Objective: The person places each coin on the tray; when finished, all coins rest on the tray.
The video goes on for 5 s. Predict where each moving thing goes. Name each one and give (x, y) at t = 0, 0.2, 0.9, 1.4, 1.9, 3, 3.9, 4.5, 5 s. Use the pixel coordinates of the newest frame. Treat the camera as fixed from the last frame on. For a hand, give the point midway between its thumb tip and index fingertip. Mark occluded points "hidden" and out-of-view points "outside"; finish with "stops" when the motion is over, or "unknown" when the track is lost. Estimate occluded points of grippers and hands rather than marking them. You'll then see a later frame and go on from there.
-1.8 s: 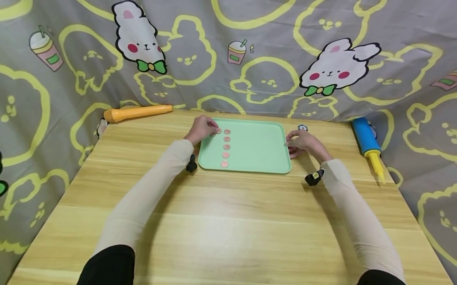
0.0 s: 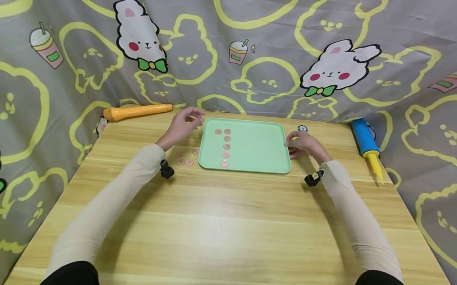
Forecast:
copper coin: (179, 154) (179, 154) (179, 154) (180, 155) (177, 154) (186, 140) (206, 134) (214, 136) (216, 137)
left hand: (203, 116) (195, 122) (181, 146) (178, 155) (177, 155) (186, 139) (207, 132) (215, 134) (215, 135)

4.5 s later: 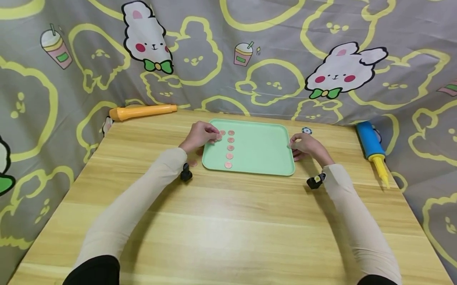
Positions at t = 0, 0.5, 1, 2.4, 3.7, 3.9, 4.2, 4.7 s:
copper coin: (200, 152) (200, 152) (200, 152) (200, 152) (198, 149) (197, 147) (200, 143) (210, 139)
left hand: (219, 135) (219, 136) (218, 136) (202, 148) (198, 148) (198, 145) (201, 141) (211, 138)

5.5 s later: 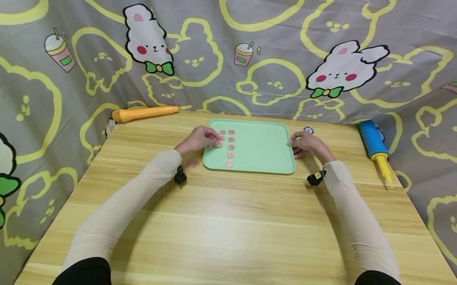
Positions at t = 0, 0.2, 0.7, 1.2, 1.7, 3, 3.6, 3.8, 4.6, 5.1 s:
copper coin: (186, 163) (186, 163) (186, 163) (186, 163) (186, 163) (186, 163) (183, 158) (183, 154) (201, 146) (213, 147)
left hand: (220, 142) (220, 144) (220, 145) (219, 141) (209, 135) (186, 164) (184, 158) (184, 153) (200, 145) (213, 146)

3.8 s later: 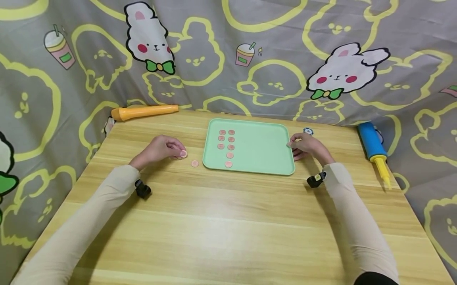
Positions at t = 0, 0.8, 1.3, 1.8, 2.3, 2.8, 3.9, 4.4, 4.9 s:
copper coin: (183, 154) (201, 146) (213, 147) (218, 151) stops
left hand: (184, 153) (200, 144) (213, 146) (218, 150) (219, 152) (220, 152) (197, 143) (195, 158) (195, 164)

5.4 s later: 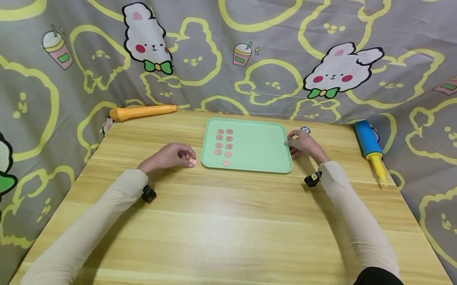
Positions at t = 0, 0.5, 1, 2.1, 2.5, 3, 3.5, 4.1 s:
copper coin: (193, 162) (191, 161) (196, 155) (216, 160) stops
left hand: (193, 163) (192, 160) (196, 153) (218, 158) (218, 158) (216, 159) (216, 157) (201, 133)
right hand: (287, 142) (288, 142) (288, 142) (288, 142) (288, 142) (288, 142) (288, 142) (297, 134)

